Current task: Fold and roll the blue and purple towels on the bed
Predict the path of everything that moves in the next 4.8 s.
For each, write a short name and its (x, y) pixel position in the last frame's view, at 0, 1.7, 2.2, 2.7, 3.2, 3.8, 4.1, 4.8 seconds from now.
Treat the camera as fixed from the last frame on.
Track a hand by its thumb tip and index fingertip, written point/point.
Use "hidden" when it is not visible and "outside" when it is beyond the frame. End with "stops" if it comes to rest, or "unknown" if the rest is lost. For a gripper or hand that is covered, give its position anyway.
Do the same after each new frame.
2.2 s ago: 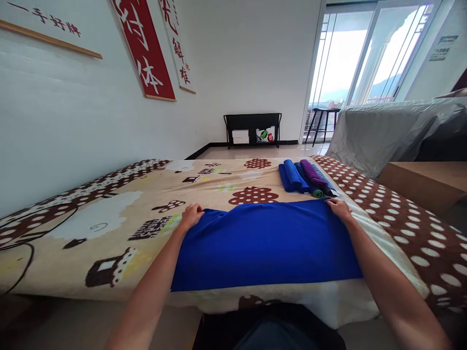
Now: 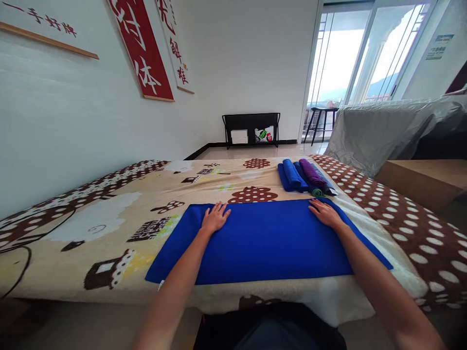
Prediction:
left hand: (229, 212)/(228, 204) (154, 262)/(145, 251) (262, 208)/(263, 201) (213, 209)/(207, 204) (195, 237)/(191, 227) (196, 236)/(197, 222) (256, 202)/(258, 202) (262, 204)/(258, 199)
right hand: (310, 207)/(308, 201) (370, 262)/(369, 244) (264, 212)/(259, 204) (318, 207)/(317, 201) (342, 237)/(340, 226) (343, 284)/(338, 272) (273, 294)/(263, 292) (272, 278)/(270, 295)

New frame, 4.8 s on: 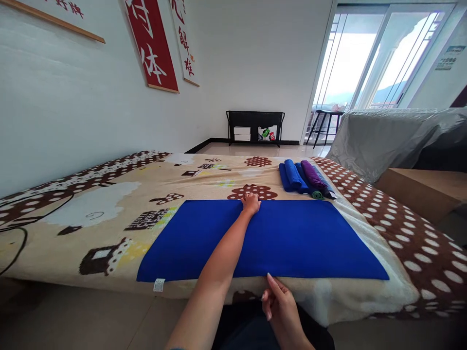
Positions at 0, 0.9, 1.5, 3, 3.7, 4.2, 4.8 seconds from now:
blue towel: (263, 238) (289, 208) (259, 196) (257, 229) stops
left hand: (262, 202)/(258, 197) (217, 135)/(214, 129) (204, 131)/(200, 128) (200, 264)/(201, 254) (238, 257)/(247, 244) (212, 262)/(218, 244) (242, 214)/(242, 205)
right hand: (268, 276)/(265, 292) (397, 185)/(386, 199) (321, 143)/(324, 145) (313, 266)/(312, 269) (276, 255)/(269, 243) (294, 258)/(290, 241) (269, 215)/(270, 206)

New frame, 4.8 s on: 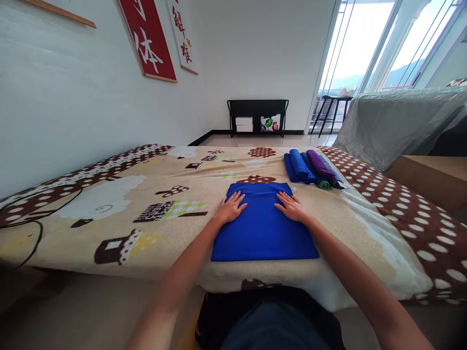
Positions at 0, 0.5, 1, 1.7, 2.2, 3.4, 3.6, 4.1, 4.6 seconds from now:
left hand: (247, 206)/(247, 197) (258, 196)/(259, 189) (246, 196)/(246, 190) (235, 265)/(244, 246) (264, 252)/(270, 235) (207, 260)/(216, 257) (209, 261)/(214, 258) (214, 252)/(215, 245) (214, 254)/(218, 252)
right hand: (275, 206)/(276, 197) (261, 197)/(260, 189) (274, 195)/(276, 188) (301, 267)/(298, 247) (274, 258)/(266, 237) (324, 263)/(316, 260) (324, 262)/(316, 260) (314, 248)/(312, 247) (318, 256)/(312, 248)

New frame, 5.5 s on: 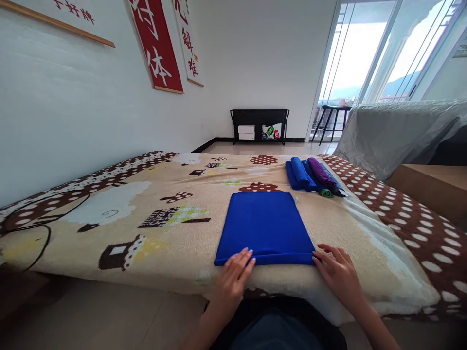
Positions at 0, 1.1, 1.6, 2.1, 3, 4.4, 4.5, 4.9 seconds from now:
left hand: (237, 273)/(256, 261) (236, 268)/(244, 251) (221, 269)/(230, 255) (214, 265)/(222, 257) (215, 256)/(218, 262) (228, 249)/(226, 249) (226, 250)/(227, 246) (220, 268)/(226, 255)
right hand: (316, 260)/(313, 255) (298, 272)/(291, 251) (318, 269)/(309, 252) (320, 265)/(310, 253) (324, 262)/(320, 265) (302, 250)/(303, 247) (307, 253)/(301, 247) (320, 268)/(311, 252)

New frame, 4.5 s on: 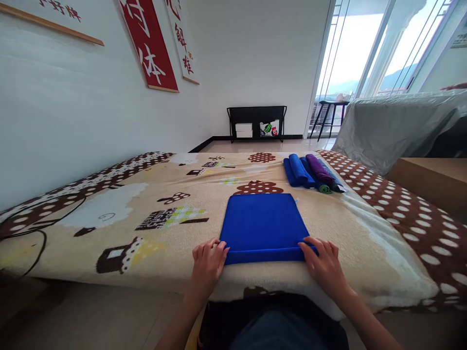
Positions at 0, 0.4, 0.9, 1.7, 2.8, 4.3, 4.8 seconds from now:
left hand: (224, 250)/(225, 246) (218, 268)/(224, 255) (211, 259)/(217, 254) (257, 254)/(257, 248) (227, 248)/(223, 246) (249, 245)/(251, 240) (236, 240)/(232, 244)
right hand: (305, 251)/(300, 245) (319, 265)/(310, 249) (324, 257)/(316, 250) (276, 255)/(275, 249) (306, 247)/(308, 241) (282, 245)/(277, 235) (302, 237)/(306, 238)

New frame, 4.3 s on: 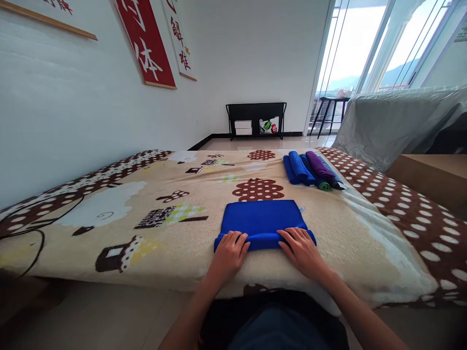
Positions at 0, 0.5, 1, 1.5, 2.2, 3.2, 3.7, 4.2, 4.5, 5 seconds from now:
left hand: (249, 243)/(250, 237) (236, 238)/(231, 242) (224, 252)/(235, 241) (216, 242)/(220, 233) (250, 248)/(250, 228) (235, 248)/(236, 229) (223, 242)/(228, 230) (222, 221)/(223, 221) (231, 225)/(241, 213) (243, 235)/(246, 219)
right hand: (281, 243)/(277, 233) (301, 234)/(306, 235) (309, 249)/(293, 237) (311, 239)/(303, 226) (281, 246)/(278, 225) (296, 244)/(291, 223) (306, 236)/(301, 225) (299, 214)/(297, 214) (297, 220)/(286, 209) (284, 229)/(277, 214)

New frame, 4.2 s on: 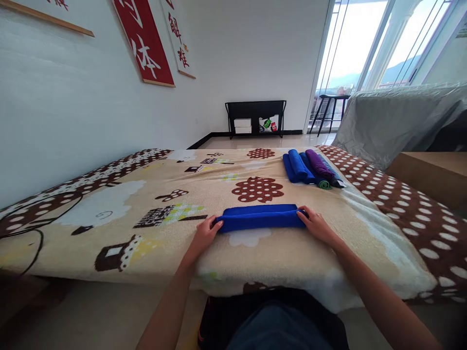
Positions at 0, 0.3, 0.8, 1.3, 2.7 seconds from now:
blue towel: (261, 218) (263, 217) (261, 218) (262, 220) (268, 239)
left hand: (222, 220)/(223, 219) (231, 224)/(241, 211) (243, 234)/(246, 218) (227, 232)/(231, 220) (241, 255)/(236, 238)
right hand: (299, 212)/(297, 213) (296, 218)/(286, 207) (284, 228)/(277, 212) (300, 229)/(293, 218) (300, 246)/(293, 226)

